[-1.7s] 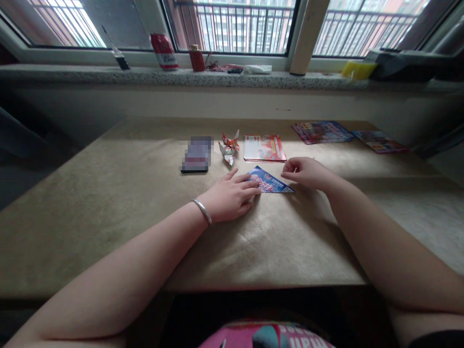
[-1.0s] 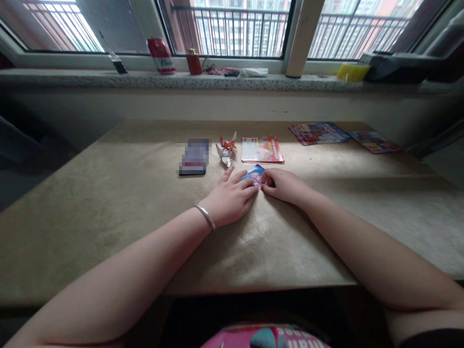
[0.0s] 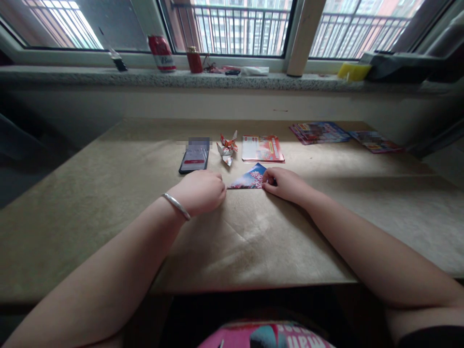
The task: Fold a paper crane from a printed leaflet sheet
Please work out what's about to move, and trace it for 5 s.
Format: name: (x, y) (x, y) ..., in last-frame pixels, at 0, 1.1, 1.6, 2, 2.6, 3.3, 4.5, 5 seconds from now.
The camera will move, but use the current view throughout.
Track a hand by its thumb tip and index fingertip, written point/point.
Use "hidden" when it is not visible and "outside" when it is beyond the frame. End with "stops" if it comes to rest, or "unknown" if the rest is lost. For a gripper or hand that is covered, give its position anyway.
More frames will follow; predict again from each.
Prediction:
left hand: (225, 189)/(217, 198) (243, 181)/(240, 185) (253, 181)/(245, 185) (247, 177)/(240, 180) (240, 174)/(234, 176) (243, 179)/(242, 181) (237, 180)/(238, 181) (229, 178)/(229, 179)
right hand: (264, 186)/(265, 185) (260, 184)/(261, 185) (259, 182)/(258, 184) (266, 180)/(265, 180) (282, 173)/(281, 174) (260, 181)/(260, 183) (262, 180)/(261, 184) (268, 179)/(269, 181)

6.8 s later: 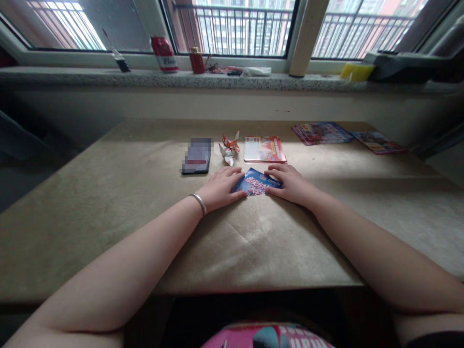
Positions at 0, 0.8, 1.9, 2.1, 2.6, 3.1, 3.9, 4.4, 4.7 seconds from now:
colorful square leaflet sheet: (254, 184) (257, 185) (261, 198) (262, 198) (262, 197) (261, 198) (258, 197) (254, 197) (251, 192)
left hand: (247, 194)/(246, 175) (246, 195)/(251, 181) (247, 194)/(258, 195) (249, 200)/(259, 196) (250, 201)/(259, 192) (254, 208)/(259, 193) (259, 211)/(259, 184) (249, 210)/(243, 181) (245, 200)/(244, 178)
right hand: (265, 189)/(263, 175) (269, 187)/(267, 181) (267, 195)/(263, 195) (267, 192)/(264, 186) (266, 189)/(263, 176) (263, 192)/(260, 178) (260, 196)/(257, 174) (265, 203)/(255, 187) (264, 210)/(252, 199)

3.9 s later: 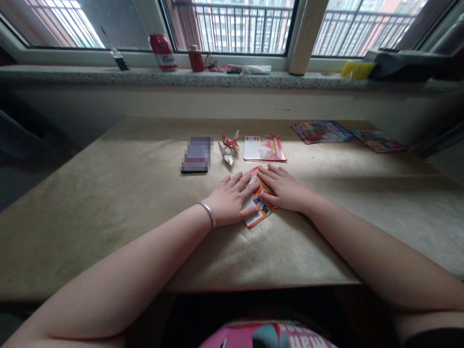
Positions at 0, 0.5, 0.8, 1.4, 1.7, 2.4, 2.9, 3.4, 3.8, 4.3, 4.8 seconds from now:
colorful square leaflet sheet: (258, 196) (253, 196) (250, 191) (254, 188) (256, 186) (258, 185) (258, 185) (260, 184) (259, 185) (255, 184) (254, 183)
left hand: (259, 211)/(259, 183) (248, 209)/(243, 181) (245, 200)/(244, 177) (248, 203)/(249, 180) (248, 205)/(254, 185) (246, 185)/(249, 171) (248, 183)/(252, 182) (253, 189)/(256, 181) (254, 188)/(249, 182) (245, 182)/(236, 183) (232, 189)/(238, 184)
right hand: (260, 195)/(257, 174) (265, 202)/(254, 186) (263, 209)/(251, 198) (267, 200)/(259, 204) (276, 199)/(270, 204) (268, 184)/(275, 189) (266, 182)/(271, 186) (265, 179)/(271, 182) (261, 179)/(262, 176) stops

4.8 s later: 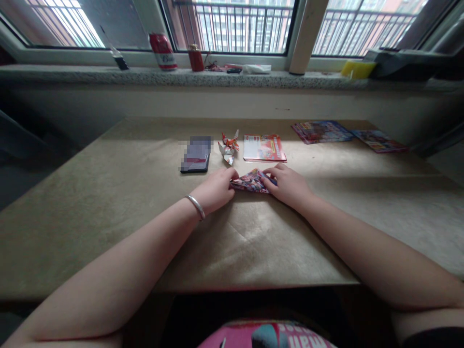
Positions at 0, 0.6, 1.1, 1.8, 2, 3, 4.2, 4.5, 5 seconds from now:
colorful square leaflet sheet: (254, 183) (254, 183) (256, 184) (254, 187) (254, 187) (257, 193) (251, 186) (251, 186) (252, 190)
left hand: (231, 189)/(237, 183) (248, 183)/(244, 175) (244, 182)/(250, 174) (252, 175)/(253, 171) (252, 174)/(252, 171) (257, 177)/(255, 175) (247, 169)/(245, 167) (248, 169)/(245, 167) (249, 173)/(248, 171)
right hand: (262, 177)/(263, 175) (262, 178)/(267, 179) (261, 177)/(263, 179) (257, 179)/(260, 181) (256, 179)/(258, 180) (258, 175)/(256, 175) (254, 173)/(251, 169) (252, 170)/(252, 170) (253, 172)/(254, 177)

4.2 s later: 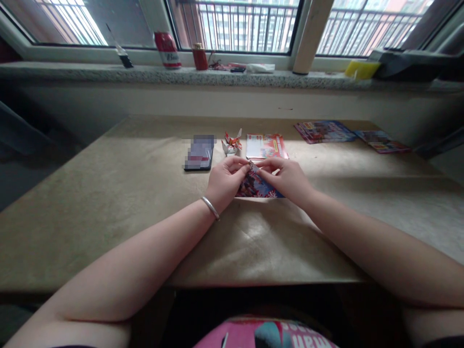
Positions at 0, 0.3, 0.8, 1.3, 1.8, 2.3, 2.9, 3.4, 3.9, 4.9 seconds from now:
colorful square leaflet sheet: (254, 184) (255, 184) (256, 188) (261, 186) (267, 182) stops
left hand: (251, 167)/(249, 165) (252, 167)/(249, 165) (253, 171)/(251, 169) (253, 180)/(255, 177) (261, 189)/(266, 183) (257, 190)/(266, 184) (254, 196)/(264, 193) stops
right hand: (258, 171)/(255, 167) (256, 168)/(255, 169) (257, 171)/(258, 175) (261, 171)/(263, 174) (263, 169)/(265, 173) (263, 168)/(265, 172) (264, 169)/(265, 172) (265, 172)/(266, 167) (262, 191)/(268, 182) (270, 193)/(277, 184)

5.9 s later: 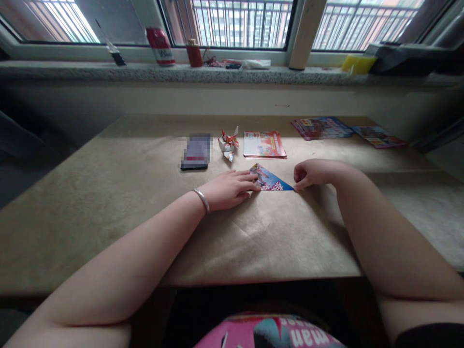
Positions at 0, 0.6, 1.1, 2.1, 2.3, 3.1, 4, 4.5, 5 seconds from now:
colorful square leaflet sheet: (265, 180) (261, 172) (259, 171) stops
left hand: (249, 195)/(261, 190) (253, 198)/(265, 183) (253, 198)/(262, 186) (232, 189)/(223, 194) (232, 189)/(222, 194) (242, 195)/(229, 196) (248, 182)/(249, 184) (250, 172)/(249, 175) (249, 170)/(244, 174)
right hand: (295, 191)/(298, 184) (270, 177)/(272, 178) (264, 183)/(266, 182) (265, 184)/(269, 183) (265, 184)/(269, 183) (265, 183)/(269, 183) (263, 183)/(263, 183) (261, 173)/(260, 175) (265, 173)/(264, 175)

